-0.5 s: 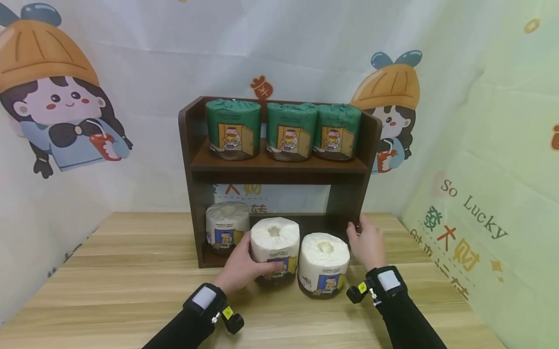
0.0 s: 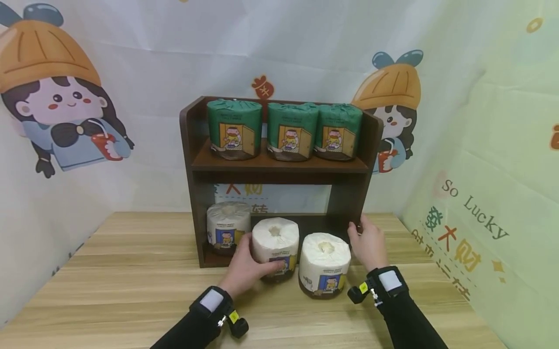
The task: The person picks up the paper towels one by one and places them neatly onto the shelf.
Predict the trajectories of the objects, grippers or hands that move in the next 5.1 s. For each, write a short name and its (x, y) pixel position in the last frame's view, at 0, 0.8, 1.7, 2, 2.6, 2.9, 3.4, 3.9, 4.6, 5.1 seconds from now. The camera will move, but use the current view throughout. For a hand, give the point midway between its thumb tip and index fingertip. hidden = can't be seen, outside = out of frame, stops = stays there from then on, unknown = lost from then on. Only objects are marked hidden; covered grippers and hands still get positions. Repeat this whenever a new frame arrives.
white wrapped paper roll: (275, 249) (275, 243) (273, 229) stops
white wrapped paper roll: (324, 266) (324, 266) (324, 266) (324, 266) (324, 266) (325, 266) (325, 264) (324, 266) (324, 259) (318, 253)
left hand: (264, 241) (268, 259) (270, 245) (271, 244) (291, 243) (303, 247) (306, 252) (309, 252) (309, 248) (304, 242)

